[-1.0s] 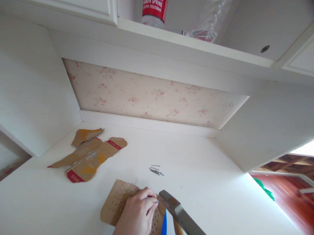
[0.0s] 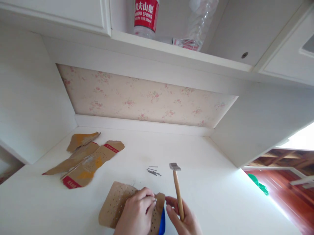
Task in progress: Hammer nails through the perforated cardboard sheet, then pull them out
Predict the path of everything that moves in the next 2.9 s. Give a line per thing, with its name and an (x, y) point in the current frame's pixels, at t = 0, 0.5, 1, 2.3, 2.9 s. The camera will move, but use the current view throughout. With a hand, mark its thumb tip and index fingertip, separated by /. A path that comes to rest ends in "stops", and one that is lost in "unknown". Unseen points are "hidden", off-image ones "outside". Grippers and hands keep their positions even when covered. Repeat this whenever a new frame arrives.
wooden-handled hammer: (177, 185) (175, 173) (185, 179) (189, 192) (190, 198)
perforated cardboard sheet: (124, 206) (123, 205) (128, 221) (133, 221) (134, 221)
blue plastic container: (162, 222) (157, 232) (159, 201) (161, 204) (161, 204)
small metal nail: (156, 200) (153, 195) (161, 209) (168, 223) hidden
left hand: (152, 198)/(157, 206) (151, 196)/(157, 201) (157, 210)/(164, 217) (164, 220)/(171, 228) (164, 220)/(171, 226)
right hand: (166, 202)/(166, 199) (163, 189)/(164, 195) (170, 201)/(172, 206) (177, 214)/(181, 223) (179, 217)/(183, 232)

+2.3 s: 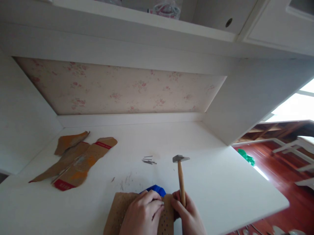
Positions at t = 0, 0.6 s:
right hand: (170, 196)/(175, 203) (172, 199)/(177, 210)

